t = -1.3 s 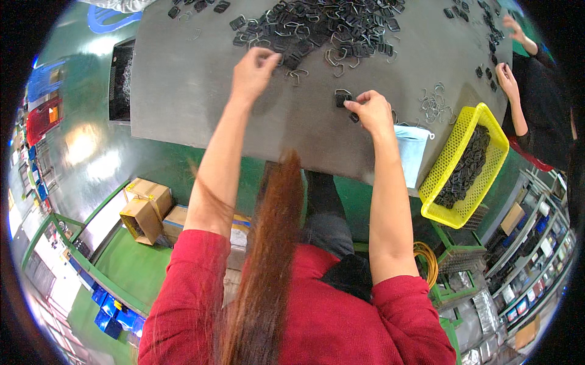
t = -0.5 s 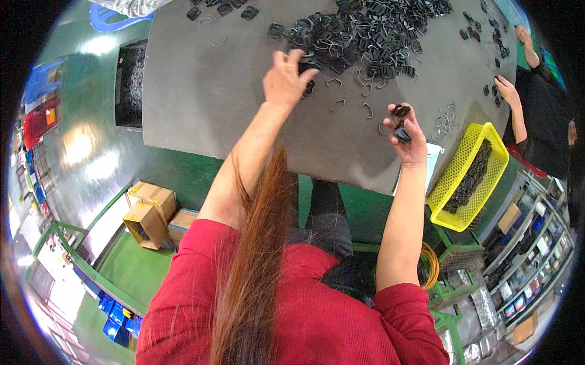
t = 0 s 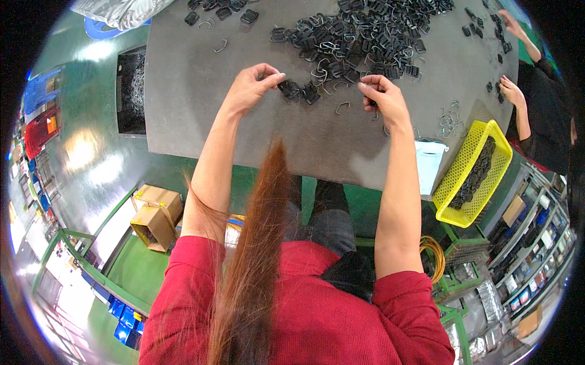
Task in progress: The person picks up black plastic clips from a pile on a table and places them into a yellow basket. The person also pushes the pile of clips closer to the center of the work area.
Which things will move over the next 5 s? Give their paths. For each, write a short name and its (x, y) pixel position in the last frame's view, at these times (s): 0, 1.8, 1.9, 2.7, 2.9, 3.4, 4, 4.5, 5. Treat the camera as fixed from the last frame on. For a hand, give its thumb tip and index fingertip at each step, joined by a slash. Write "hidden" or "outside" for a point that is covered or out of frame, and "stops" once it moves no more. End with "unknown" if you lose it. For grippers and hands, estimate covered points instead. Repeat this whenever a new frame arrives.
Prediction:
bunch of black plastic clips: (371, 100) (478, 177) (477, 178) hidden hidden hidden hidden hidden hidden
bunch of black plastic clips: (285, 88) (301, 99) (300, 99) (320, 68) (302, 75) (262, 101) (358, 112) hidden hidden
bunch of black plastic clips: hidden hidden hidden (382, 101) (332, 102) (346, 119) (407, 142) (486, 169) hidden
left hand: (283, 76)/(282, 81) (317, 104)/(303, 93) (317, 104)/(304, 94) (320, 71)/(313, 68) (304, 72)/(300, 70) (272, 84)/(271, 83) (373, 124)/(365, 116) (431, 124)/(434, 104) (278, 110)/(275, 100)
right hand: (360, 86)/(364, 80) (479, 163)/(480, 164) (482, 167)/(483, 170) (374, 99)/(378, 96) (333, 103)/(344, 97) (331, 104)/(333, 107) (401, 137)/(401, 137) (483, 167)/(495, 166) (313, 48)/(320, 17)

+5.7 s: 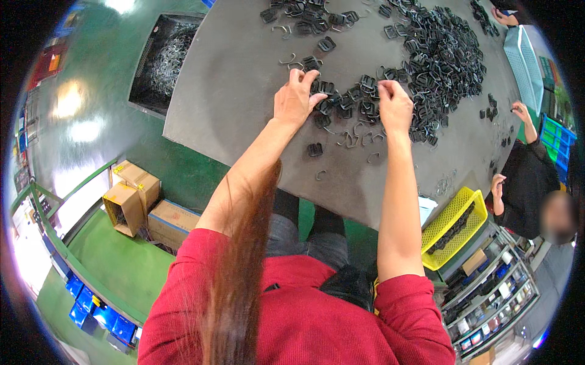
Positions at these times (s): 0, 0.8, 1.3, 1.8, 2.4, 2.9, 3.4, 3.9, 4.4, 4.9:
bunch of black plastic clips: (315, 87) (260, 82) (290, 81) (308, 97) (279, 87) (266, 91) (304, 92) (325, 103) (281, 106) (313, 114)
bunch of black plastic clips: hidden (311, 60) (321, 47) (322, 87) (349, 81) (372, 103) (396, 127) (361, 111) (384, 116) (395, 139)
cluster of black clips with hooks: (355, 97) (344, 104) stops
left hand: (319, 91)/(312, 75) (269, 64)/(274, 64) (300, 85)/(289, 77) (311, 100)/(300, 92) (280, 85)/(271, 87) (276, 76)/(280, 72) (313, 94)/(313, 91) (331, 104)/(319, 97) (288, 87)/(293, 89) (321, 114)/(312, 110)
right hand: (380, 87)/(382, 84) (303, 67)/(317, 59) (315, 51)/(331, 46) (321, 80)/(329, 76) (341, 86)/(349, 75) (369, 105)/(369, 96) (387, 114)/(387, 117) (355, 107)/(359, 110) (382, 100)/(374, 100) (391, 128)/(387, 127)

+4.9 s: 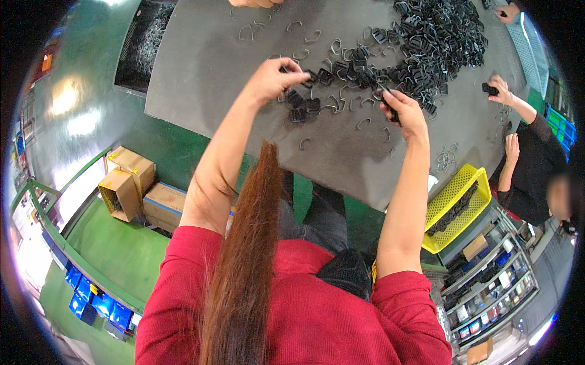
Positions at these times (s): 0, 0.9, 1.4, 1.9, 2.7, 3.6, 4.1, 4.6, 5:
bunch of black plastic clips: (297, 78) (294, 99) (287, 113) (321, 120) (370, 86) hidden hidden hidden hidden
bunch of black plastic clips: (389, 106) (324, 73) (314, 104) (397, 154) hidden hidden hidden hidden hidden
bunch of black plastic clips: hidden hidden hidden hidden hidden (384, 44) (332, 50) (346, 43) (354, 66)
bunch of black plastic clips: hidden hidden hidden hidden hidden hidden (391, 46) (399, 31) (415, 69)
left hand: (305, 77)/(296, 75) (298, 104)/(292, 86) (286, 119)/(289, 100) (328, 128)/(319, 119) (368, 92)/(373, 80) (384, 51)/(379, 35) (349, 42)/(347, 42) (360, 35)/(359, 39) (359, 75)/(350, 58)
right hand: (384, 93)/(380, 94) (328, 78)/(334, 72) (313, 110)/(318, 101) (391, 155)/(399, 150) (443, 167)/(449, 159) (426, 100)/(422, 91) (384, 49)/(397, 48) (396, 35)/(402, 34) (417, 56)/(408, 50)

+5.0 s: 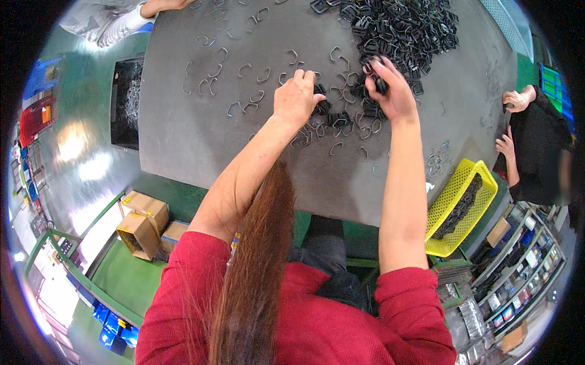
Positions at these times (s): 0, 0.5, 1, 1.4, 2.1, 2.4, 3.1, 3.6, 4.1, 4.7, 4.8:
bunch of black plastic clips: (316, 91) (274, 97) (263, 102) (267, 95) (293, 95) (288, 106) (338, 112) (316, 133) (312, 135) (412, 161) (447, 180)
bunch of black plastic clips: (377, 78) (325, 107) (366, 130) (316, 99) (344, 116) (347, 126) (366, 131) (440, 171) hidden hidden hidden
left hand: (323, 99)/(311, 83) (280, 79)/(282, 82) (268, 81)/(274, 77) (274, 98)/(269, 88) (301, 99)/(289, 96) (297, 94)/(294, 105) (339, 112)/(333, 103) (320, 121)/(305, 111) (315, 136)/(304, 134) (423, 169)/(418, 162) (455, 189)/(449, 179)
right hand: (374, 64)/(366, 59) (323, 112)/(339, 99) (361, 115)/(353, 118) (306, 103)/(317, 103) (342, 121)/(346, 104) (343, 131)/(348, 121) (363, 138)/(374, 126) (443, 164)/(441, 159) (442, 165)/(457, 156) (436, 179)/(430, 177) (461, 200)/(456, 198)

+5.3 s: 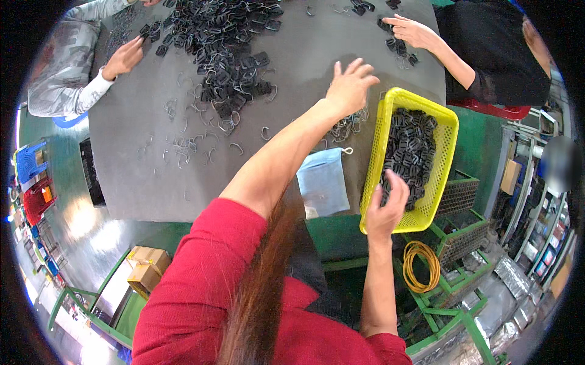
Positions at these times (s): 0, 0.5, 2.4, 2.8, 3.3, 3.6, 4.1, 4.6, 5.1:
light blue pouch: (323, 182) (319, 175) (346, 167) (321, 163) (337, 166) stops
heap of metal hooks: (346, 123) (336, 123) (223, 142) (150, 162) (155, 157) (146, 161) (126, 165) (92, 180) (93, 176)
left hand: (364, 88)/(375, 80) (343, 105)/(352, 90) (305, 157)/(309, 139) (171, 153)/(163, 137) (200, 166)/(196, 149) (180, 194)/(175, 181) (150, 171)/(145, 155) (100, 170)/(95, 162) (153, 135)/(149, 118)
right hand: (381, 186)/(390, 172) (303, 195)/(338, 158) (333, 171)/(373, 142) (314, 157)/(336, 127) (206, 108)/(199, 94) (154, 132)/(148, 116) (115, 147)/(107, 139) (160, 173)/(156, 162) (170, 182)/(167, 172)

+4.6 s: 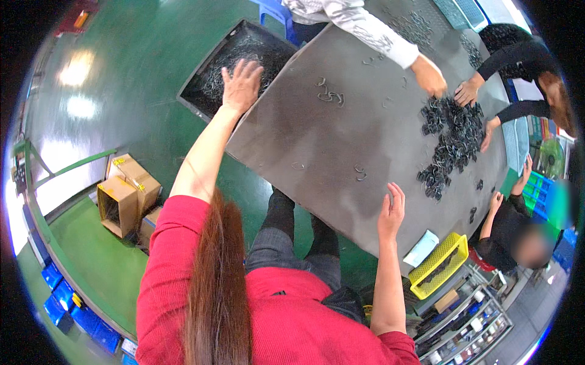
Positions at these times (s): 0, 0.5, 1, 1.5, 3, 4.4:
black plastic clip: hidden hidden hidden hidden (403, 154) (411, 163)
left hand: (258, 81)/(261, 66) (364, 139)/(377, 128) (290, 109)/(304, 93) (291, 86)/(297, 65) (406, 150)/(402, 150) (409, 176)/(402, 171)
right hand: (389, 195)/(390, 185) (404, 215)/(404, 206) (397, 215)/(396, 209) (410, 222)/(413, 217) (433, 207)/(433, 204) (434, 202)/(433, 200)

